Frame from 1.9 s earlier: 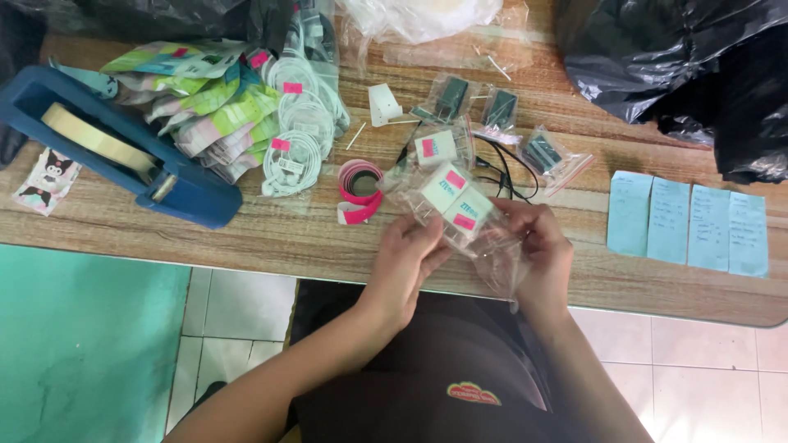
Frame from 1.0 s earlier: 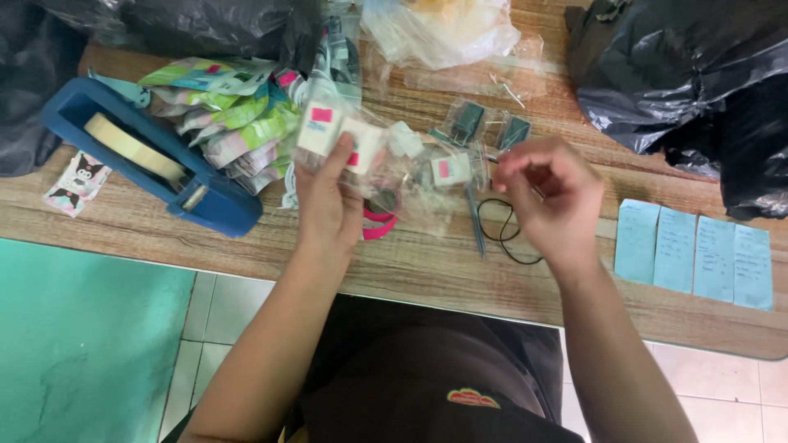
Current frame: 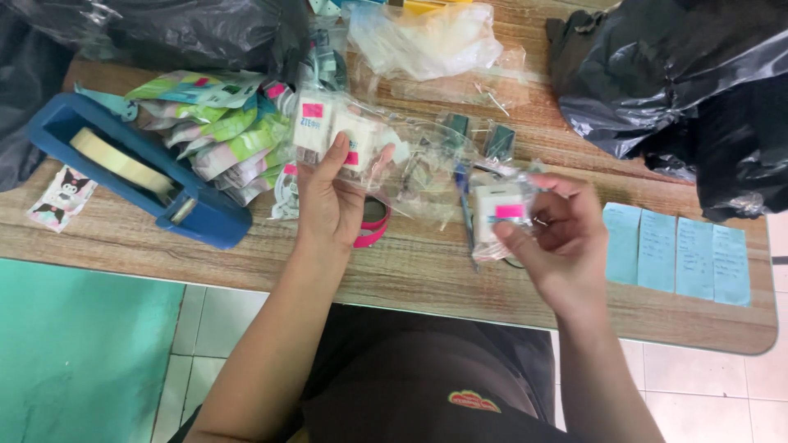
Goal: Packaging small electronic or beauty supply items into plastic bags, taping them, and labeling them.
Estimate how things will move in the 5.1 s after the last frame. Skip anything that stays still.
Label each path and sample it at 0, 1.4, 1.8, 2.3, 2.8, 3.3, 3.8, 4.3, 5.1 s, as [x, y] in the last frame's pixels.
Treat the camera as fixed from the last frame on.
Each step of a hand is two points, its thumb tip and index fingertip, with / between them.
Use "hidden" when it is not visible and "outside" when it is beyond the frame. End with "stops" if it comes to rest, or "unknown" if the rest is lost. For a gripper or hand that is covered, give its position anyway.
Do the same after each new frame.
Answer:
clear bag of white chargers: [348, 141] [412, 184] [408, 187] [415, 191] [425, 194] [425, 193] [434, 199] [427, 201] [476, 201]
wrapped white charger: [500, 217] [483, 220] [473, 219] [473, 224] [485, 222] [476, 226] [473, 222] [457, 203] hidden
left hand: [345, 132]/[328, 116] [453, 207]/[408, 184] [468, 226]/[394, 200] [467, 237]/[402, 195] [460, 265]/[429, 242] [458, 259]/[458, 261] [467, 271]/[471, 277] [473, 262]/[474, 261] [486, 187]/[475, 124]
right hand: [491, 229]/[535, 178] [483, 228]/[512, 192] [474, 253]/[497, 198] [466, 251]/[491, 201] [458, 245]/[471, 215] [456, 251]/[486, 213] [452, 241]/[498, 198] [463, 207]/[476, 187] [513, 125]/[489, 104]

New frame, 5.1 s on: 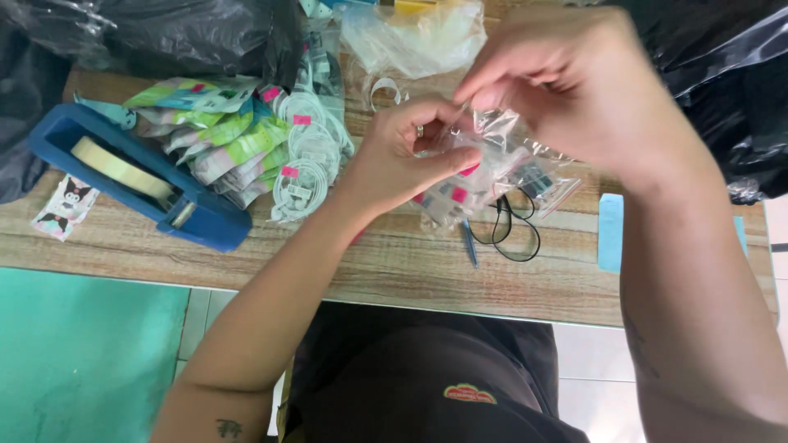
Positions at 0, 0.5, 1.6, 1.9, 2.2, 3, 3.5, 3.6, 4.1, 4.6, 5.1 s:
clear bag of white chargers: [465, 178] [451, 224] [437, 222] [440, 218] [439, 221] [444, 227] [444, 233] [443, 236] [446, 232] [453, 226] [462, 227]
wrapped white charger: hidden hidden [436, 209] [439, 206] [437, 205] [444, 203] [444, 206] [445, 207] [449, 201] [457, 197] [471, 201]
left hand: [476, 167]/[463, 105] [450, 196]/[433, 188] [421, 174]/[420, 162] [419, 182]/[422, 157] [417, 179]/[420, 163] [431, 201]/[431, 170] [434, 212]/[441, 186] [433, 211]/[441, 184] [434, 212]/[435, 210] [450, 216]/[435, 211] [459, 216]/[443, 196]
right hand: [497, 102]/[470, 81] [481, 185]/[488, 176] [477, 173]/[481, 164] [475, 175]/[480, 159] [475, 176]/[478, 166] [476, 176]/[478, 173] [474, 198]/[474, 194] [472, 204]/[471, 204] [486, 209]/[469, 209] [480, 221]/[475, 207] [479, 226]/[500, 161]

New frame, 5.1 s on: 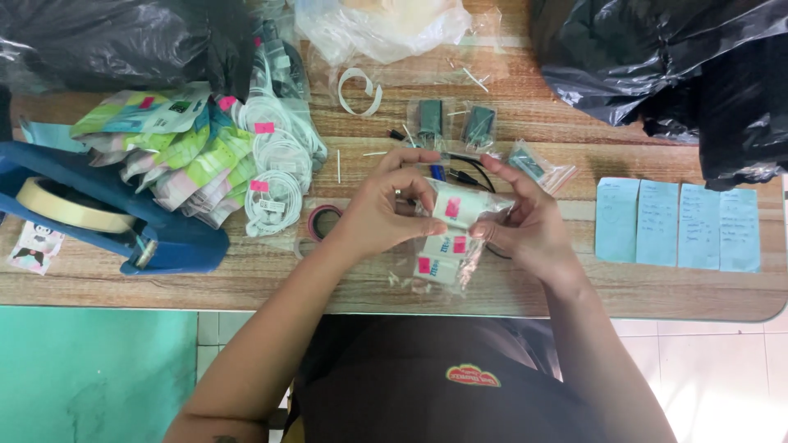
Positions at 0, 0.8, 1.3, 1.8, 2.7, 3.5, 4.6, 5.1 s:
clear bag of white chargers: [449, 237] [491, 196] [535, 227] [526, 30] outside hidden hidden hidden
wrapped white charger: [458, 207] [498, 151] [562, 195] hidden hidden hidden hidden hidden
black charger in small zip bag: [428, 119] [428, 119] [428, 119] [428, 119] [428, 119] [428, 119] hidden [444, 128]
black charger in small zip bag: [532, 167] [532, 167] [532, 167] [532, 167] [532, 167] [532, 167] [551, 180] [562, 171]
open black plastic bag: [655, 62] [655, 62] [655, 62] [655, 62] [753, 25] [735, 38] [779, 47] [779, 47]
left hand: [445, 226]/[426, 204] [471, 166]/[453, 116] [503, 258]/[481, 175] [511, 63]/[505, 3] [681, 15]/outside outside [457, 117]/[461, 88] [449, 145]/[443, 104]
right hand: [468, 235]/[489, 156] [513, 173]/[550, 117] [569, 221]/[606, 195] [624, 194]/[628, 148] outside [748, 26]/outside [542, 206]/[556, 155] [536, 166]/[546, 139]

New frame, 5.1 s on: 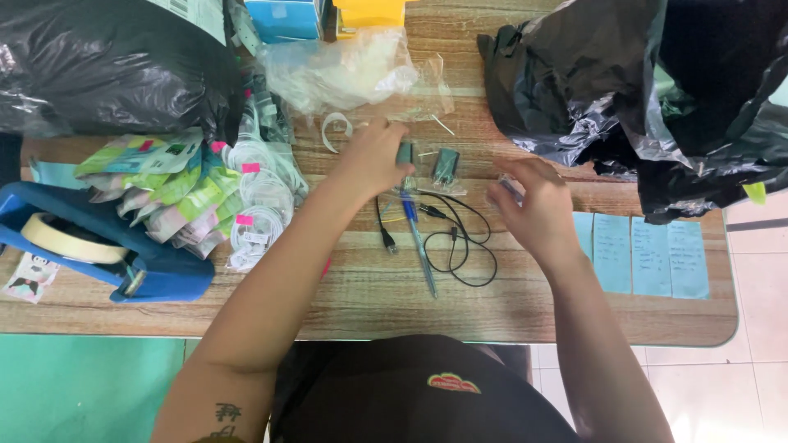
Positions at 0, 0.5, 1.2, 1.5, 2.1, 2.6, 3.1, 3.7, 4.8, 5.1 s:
black charger in small zip bag: [404, 156] [397, 152] [400, 200] [398, 224] [403, 223] [380, 235] [368, 236] [396, 230] [393, 234] [381, 230]
left hand: [412, 171]/[405, 135] [411, 177]/[398, 130] [406, 209]/[410, 192] [414, 250]/[400, 214] [408, 238]/[391, 214] [365, 226]/[375, 228] [376, 227]/[381, 234] [401, 234]/[398, 227] [399, 235]/[398, 233] [382, 224]/[387, 228]
right hand: [487, 188]/[494, 163] [437, 187]/[437, 133] [430, 214]/[422, 201] [547, 257]/[542, 244] [533, 286]/[521, 283] [517, 285]/[504, 285] [479, 259]/[465, 252] [475, 250]/[462, 246] [476, 252]/[463, 250] [443, 278]/[444, 275]

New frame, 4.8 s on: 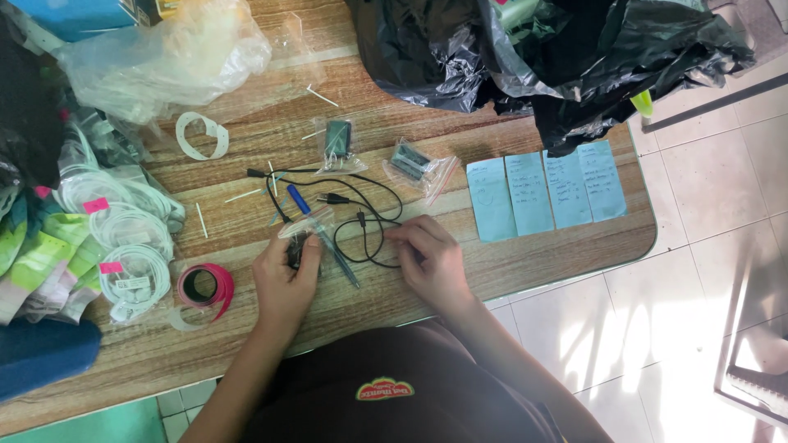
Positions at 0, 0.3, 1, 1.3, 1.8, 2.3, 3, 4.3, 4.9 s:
black charger in small zip bag: [303, 242] [288, 240] [241, 240] [224, 231] [293, 101] [297, 113] stops
blue ballpoint pen: [325, 237] [325, 237] [317, 205] [416, 198] [292, 299] [289, 280] [331, 275] [326, 279] [350, 297]
curled white label backing strip: [202, 135] [202, 135] [202, 135] [202, 135] [202, 135] [185, 107] [246, 194] [255, 210] [283, 226]
left hand: [314, 238]/[313, 236] [290, 231]/[298, 234] [240, 240]/[235, 220] [227, 228]/[211, 212] [319, 113]/[288, 91] [206, 142]/[197, 123] [282, 236]/[280, 230] [276, 231]/[257, 206] [287, 230]/[258, 206]
right hand: [401, 239]/[386, 240] [371, 277]/[371, 274] [363, 250]/[369, 249] [375, 253]/[378, 236] [262, 253]/[247, 245] [264, 242]/[243, 242] [291, 245]/[295, 237] [298, 245]/[292, 244] [324, 272]/[316, 264]

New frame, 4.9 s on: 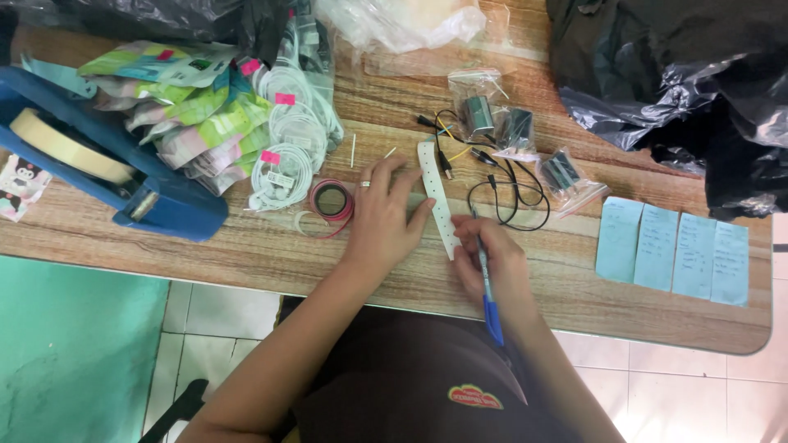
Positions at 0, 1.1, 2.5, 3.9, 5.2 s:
blue ballpoint pen: [485, 277] [448, 239] [464, 234] [498, 193] [499, 190]
curled white label backing strip: [436, 197] [406, 167] [412, 80] stops
roll of pink labels: [330, 201] [327, 202] [352, 163] [357, 167] [358, 167]
left hand: [434, 202]/[423, 173] [338, 235]/[331, 226] [410, 173]/[409, 151] [428, 247]/[432, 216] [427, 247]/[433, 219]
right hand: [457, 249]/[456, 239] [438, 206]/[425, 202] [434, 207]/[446, 194] [432, 177]/[441, 202] [440, 172]/[447, 194]

